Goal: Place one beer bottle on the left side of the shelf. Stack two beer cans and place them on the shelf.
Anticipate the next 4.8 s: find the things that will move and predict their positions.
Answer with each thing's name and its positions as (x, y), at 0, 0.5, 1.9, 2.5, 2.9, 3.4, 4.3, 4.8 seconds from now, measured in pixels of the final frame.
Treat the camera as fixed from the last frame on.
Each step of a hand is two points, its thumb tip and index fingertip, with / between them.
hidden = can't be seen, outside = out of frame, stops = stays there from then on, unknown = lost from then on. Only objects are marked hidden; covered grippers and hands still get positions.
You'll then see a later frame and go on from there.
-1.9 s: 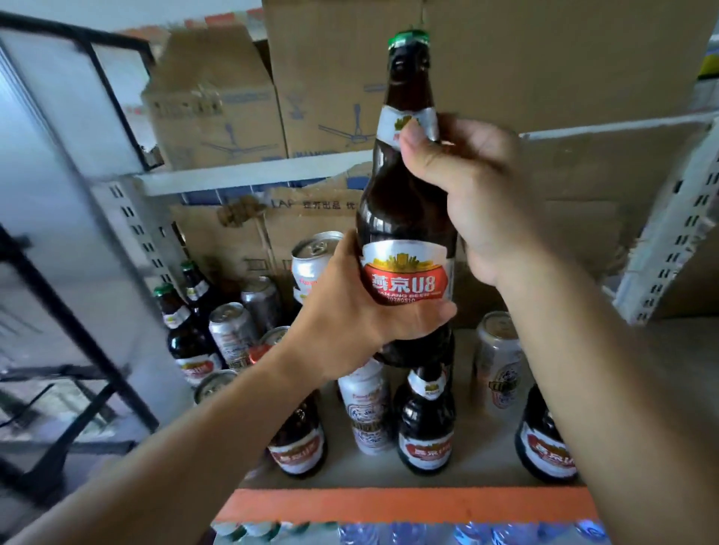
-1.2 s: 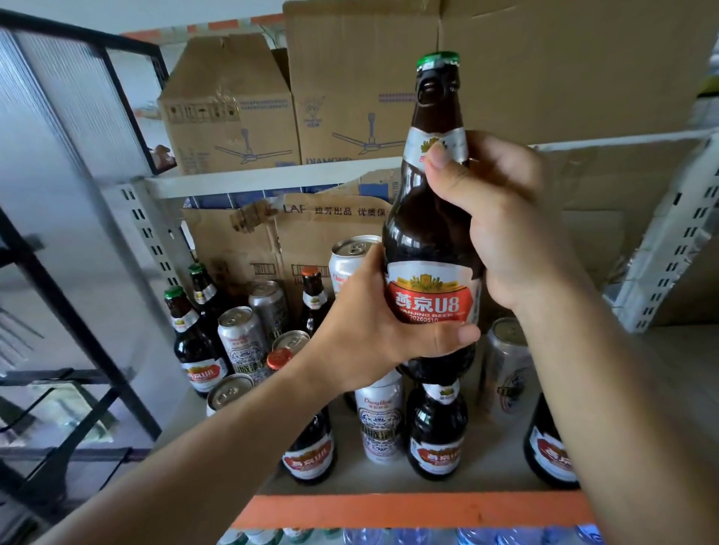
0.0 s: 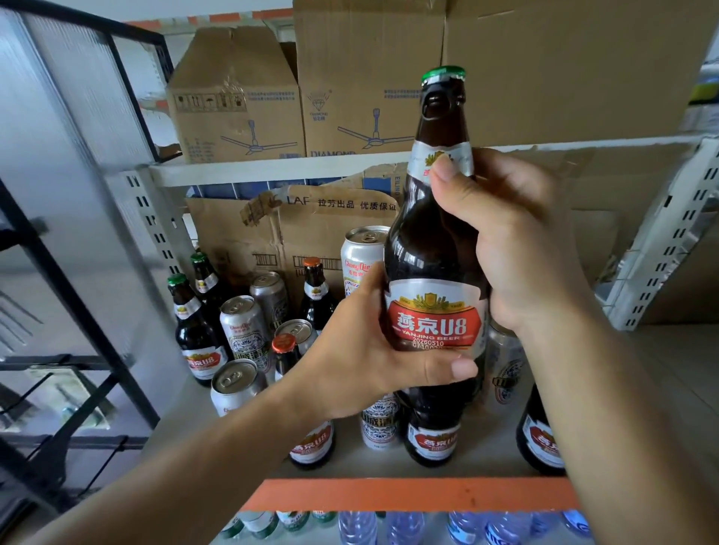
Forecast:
brown beer bottle with green cap: (436, 270) (258, 295) (155, 375) (168, 375) (172, 373) stops
white patterned beer can: (239, 392) (239, 392) (239, 392) (239, 392) (239, 392) (239, 392) (239, 392) (178, 429)
left hand: (462, 364)/(430, 276) (278, 390)/(289, 307) (180, 428)/(181, 356) (189, 416)/(192, 366) (191, 423)/(199, 376) (188, 427)/(195, 386) (191, 456)/(198, 429) (246, 474)/(249, 429)
right hand: (430, 170)/(418, 175) (231, 174)/(220, 202) (148, 319)/(143, 333) (139, 341)/(162, 339) (143, 345)/(163, 342) (148, 351)/(167, 348) (183, 376)/(206, 357) (192, 397)/(218, 354)

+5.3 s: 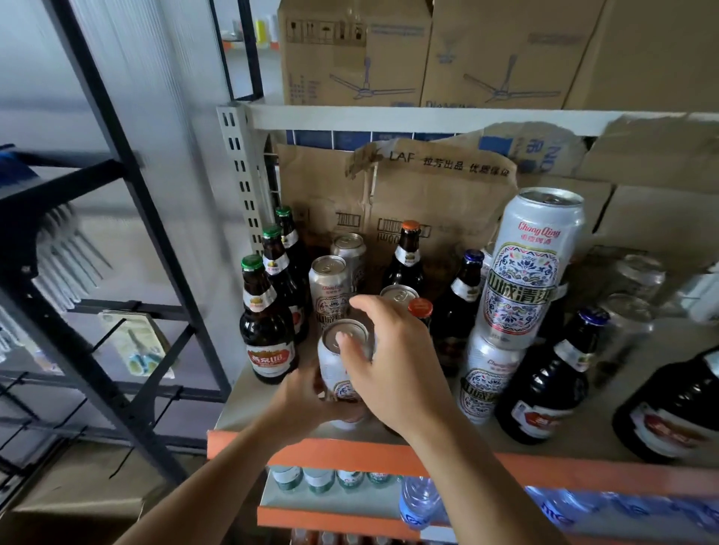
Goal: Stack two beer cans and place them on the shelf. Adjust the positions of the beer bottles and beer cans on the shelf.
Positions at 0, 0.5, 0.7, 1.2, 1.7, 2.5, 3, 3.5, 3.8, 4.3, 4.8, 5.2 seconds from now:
white patterned beer can: (344, 371) (363, 366) (426, 388) (600, 447) (669, 463) (622, 382) (626, 385) (613, 385) stops
white patterned beer can: (330, 291) (330, 291) (330, 291) (330, 291) (330, 291) (330, 291) (330, 291) (330, 291) (330, 291) (334, 311) (336, 314) (322, 330)
right hand: (340, 330)/(348, 295) (374, 334)/(384, 298) unknown

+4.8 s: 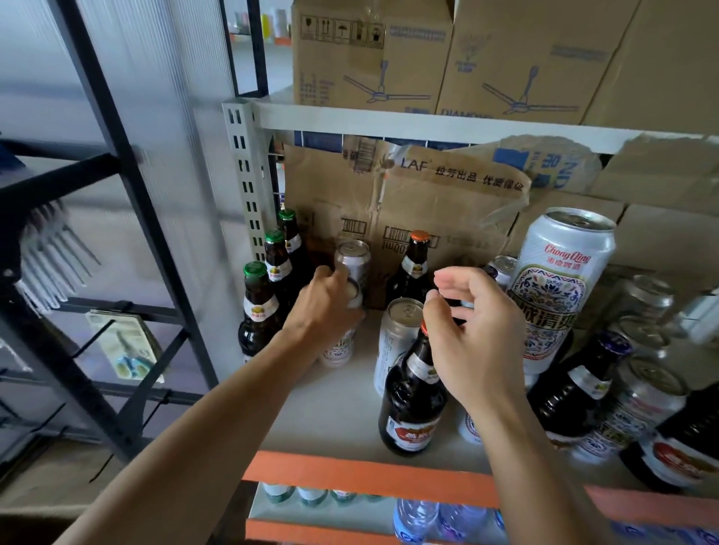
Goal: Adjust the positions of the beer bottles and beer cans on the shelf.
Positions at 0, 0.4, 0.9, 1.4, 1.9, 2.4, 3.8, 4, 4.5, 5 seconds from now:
white patterned beer can: (339, 326) (328, 346) (344, 432) (453, 478) (518, 479) (498, 441) (435, 403) (434, 400) (435, 401) (417, 399)
brown beer bottle with orange cap: (413, 396) (413, 396) (413, 396) (413, 396) (413, 396) (416, 391) (314, 389) (303, 388) stops
left hand: (364, 311)/(349, 279) (357, 323)/(342, 293) (362, 385)/(364, 306) (463, 415)/(436, 342) (383, 439)/(377, 424) (429, 435)/(392, 378) (334, 429)/(305, 369) (319, 429)/(294, 373) (309, 429)/(299, 369) (312, 432)/(303, 365)
right hand: (434, 290)/(430, 275) (436, 290)/(431, 273) (337, 427)/(338, 377) (428, 477)/(419, 423) (512, 484)/(486, 421) (475, 463)/(494, 406) (400, 415)/(446, 393) (400, 406)/(447, 381) (421, 421)/(469, 376) (408, 397)/(432, 374)

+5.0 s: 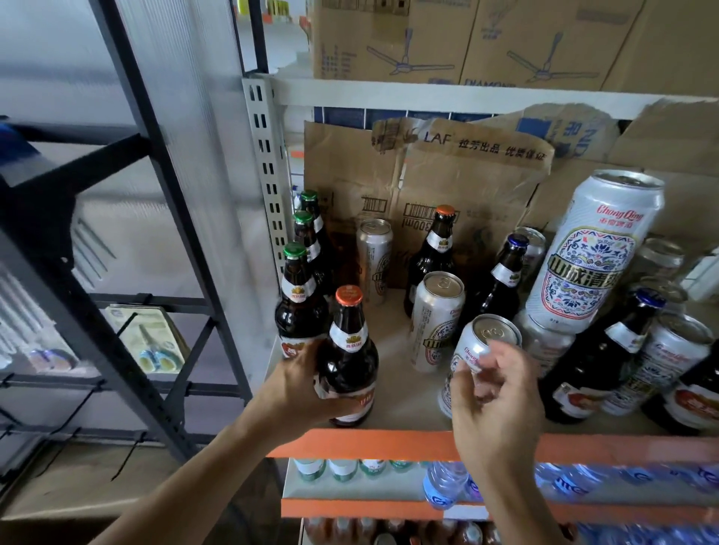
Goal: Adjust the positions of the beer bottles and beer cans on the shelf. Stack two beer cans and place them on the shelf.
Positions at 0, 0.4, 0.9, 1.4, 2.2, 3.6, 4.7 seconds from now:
white patterned beer can: (476, 362) (460, 378) stops
brown beer bottle with orange cap: (348, 364) (327, 365) (305, 365) (306, 361) (305, 362) (307, 362) (300, 350)
white patterned beer can, upside down: (374, 260) (374, 260) (374, 260) (374, 252) (373, 250) (375, 266) (447, 317)
left hand: (365, 404)/(344, 342) (346, 402)/(320, 350) (325, 398)/(299, 352) (321, 396)/(298, 350) (312, 371)/(297, 335) (313, 369)/(300, 332) (489, 371)/(466, 332)
right hand: (461, 362)/(482, 339) (397, 305)/(403, 286) (363, 292)/(386, 269) (350, 271)/(376, 268) (349, 264)/(382, 259) (355, 262)/(387, 251) (486, 296)/(468, 282)

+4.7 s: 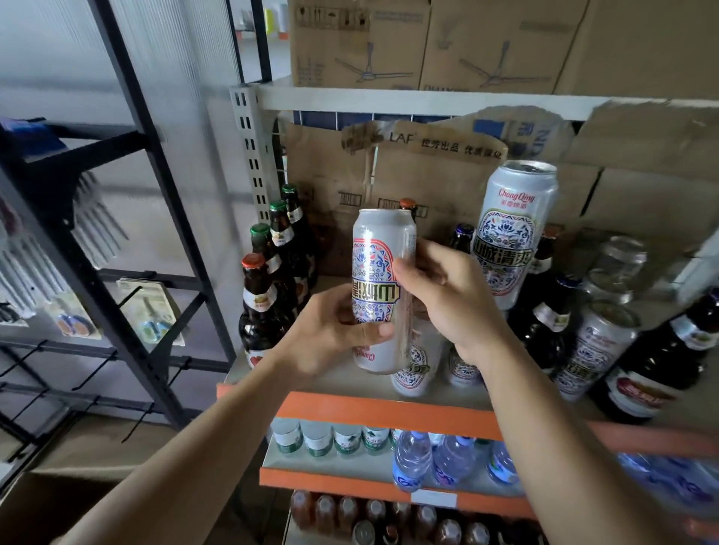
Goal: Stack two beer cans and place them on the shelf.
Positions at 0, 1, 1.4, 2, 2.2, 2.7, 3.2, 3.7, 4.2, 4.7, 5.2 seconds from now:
white patterned beer can, upside down: (382, 290) (410, 304) (406, 284) (401, 207) (409, 208) (402, 214) (410, 212) (422, 211) (421, 212) (428, 208) (422, 209)
left hand: (392, 327)/(391, 301) (427, 350)/(407, 309) (425, 322)/(402, 285) (423, 245)/(392, 213) (427, 244)/(396, 210) (423, 246)/(390, 211) (428, 256)/(407, 246) (434, 256)/(415, 248) stops
right hand: (394, 264)/(384, 253) (409, 284)/(416, 273) (412, 259)/(412, 257) (437, 273)/(432, 255) (441, 277)/(433, 259) (427, 276)/(420, 258) (425, 278)/(418, 261) (427, 277)/(421, 258) (430, 279)/(424, 260) (415, 304)/(431, 292) (413, 313)/(427, 301)

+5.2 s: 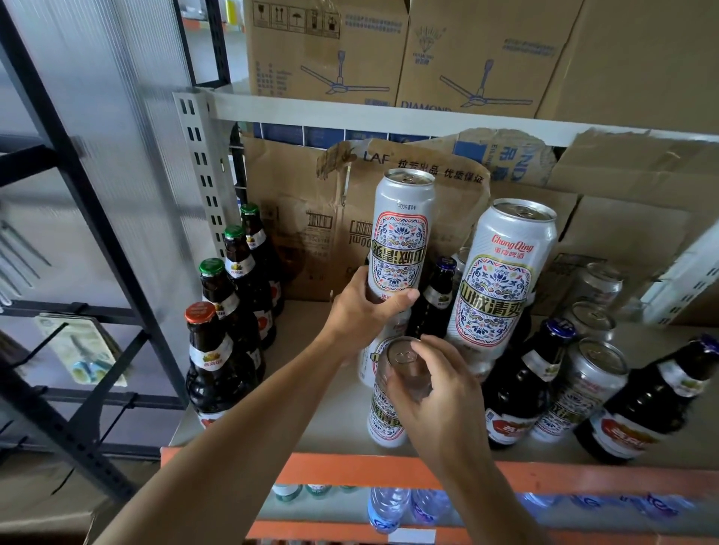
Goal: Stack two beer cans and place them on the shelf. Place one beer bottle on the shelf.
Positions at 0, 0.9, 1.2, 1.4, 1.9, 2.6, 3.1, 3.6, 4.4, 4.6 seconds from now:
brown beer bottle with orange cap: (217, 371) (217, 371) (217, 371) (217, 371) (217, 371) (217, 371) (200, 393) (204, 388) (263, 362) (258, 366)
left hand: (417, 292)/(393, 277) (403, 306)/(379, 283) (403, 301)/(376, 274) (404, 302)/(372, 268) (385, 290)/(355, 252) (206, 240)/(214, 239) (147, 371)/(154, 366) (206, 442)/(203, 391) (261, 432)/(293, 382) (254, 438)/(289, 390)
right hand: (393, 366)/(407, 347) (395, 374)/(405, 353) (396, 377)/(408, 354) (400, 374)/(407, 348) (388, 372)/(393, 348) (289, 372)/(298, 342) (193, 369)/(209, 351) (192, 341)/(218, 340) (257, 262)/(264, 279) (258, 270)/(261, 282)

